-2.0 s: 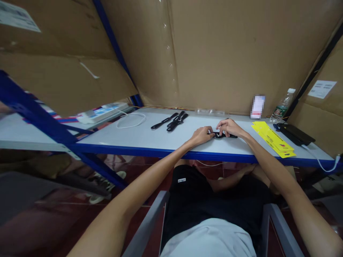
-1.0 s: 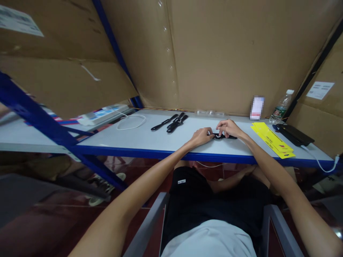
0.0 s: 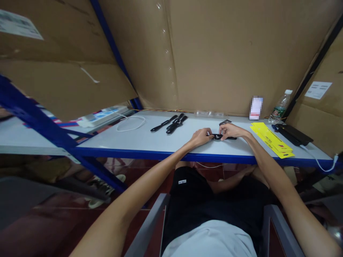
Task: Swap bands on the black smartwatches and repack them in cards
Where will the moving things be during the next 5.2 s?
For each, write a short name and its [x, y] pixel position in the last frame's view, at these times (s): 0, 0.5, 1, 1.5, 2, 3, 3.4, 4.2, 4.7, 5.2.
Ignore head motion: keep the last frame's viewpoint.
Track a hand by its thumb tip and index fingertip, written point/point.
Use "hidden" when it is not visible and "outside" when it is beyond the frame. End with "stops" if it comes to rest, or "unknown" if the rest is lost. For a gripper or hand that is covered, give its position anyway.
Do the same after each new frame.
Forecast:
black smartwatch with band: [217, 136] [218, 136] [217, 136] [216, 136] [214, 135] [218, 134] [217, 133] [216, 132] [189, 130] [178, 130]
left hand: [213, 136]/[212, 136] [213, 136]/[212, 136] [213, 136]/[213, 136] [213, 136]/[212, 136] [212, 136]/[212, 135] [212, 134]/[209, 135] [211, 135]/[209, 133] [210, 135]/[210, 133] [184, 134]/[183, 134] [163, 126]/[158, 125]
right hand: [221, 141]/[220, 136] [221, 140]/[219, 136] [218, 138]/[216, 137] [215, 138]/[218, 136] [215, 137]/[218, 137] [221, 136]/[223, 133] [221, 135]/[223, 132] [225, 134]/[223, 132] [226, 133]/[223, 128] [234, 121]/[231, 121]

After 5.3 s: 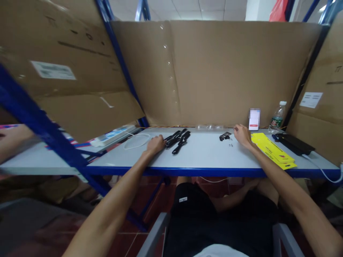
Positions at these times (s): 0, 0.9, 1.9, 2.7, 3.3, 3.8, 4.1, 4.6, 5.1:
black smartwatch band: [169, 138] [205, 135] [213, 141] stops
small dark watch module: [222, 137] hidden [235, 136] [212, 136] [213, 139] stops
left hand: [166, 140]/[163, 141] [199, 138]/[198, 140] [205, 142]/[207, 141] [207, 143]/[209, 141] [207, 144]/[208, 142] [211, 142]/[208, 143] stops

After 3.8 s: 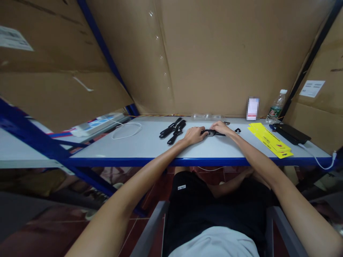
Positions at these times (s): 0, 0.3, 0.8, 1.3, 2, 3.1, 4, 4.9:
small black watch piece: [238, 130] [238, 130] [238, 130] hidden hidden hidden hidden [214, 126]
right hand: [211, 129]/[210, 131] [211, 130]/[210, 132] [211, 136]/[210, 132] [219, 121]/[218, 119] [229, 135]/[226, 132] [220, 124]/[217, 123] unknown

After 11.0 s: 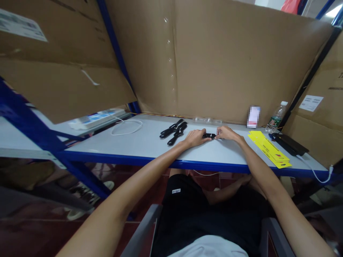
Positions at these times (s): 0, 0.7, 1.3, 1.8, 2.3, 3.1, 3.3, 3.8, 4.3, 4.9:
right hand: [215, 138]/[216, 136] [210, 135]/[212, 137] [208, 126]/[211, 134] [212, 122]/[214, 130] [208, 124]/[212, 132] [207, 128]/[210, 135] [208, 127]/[211, 136] [207, 128]/[209, 135] [206, 129]/[210, 138] [207, 130]/[211, 138]

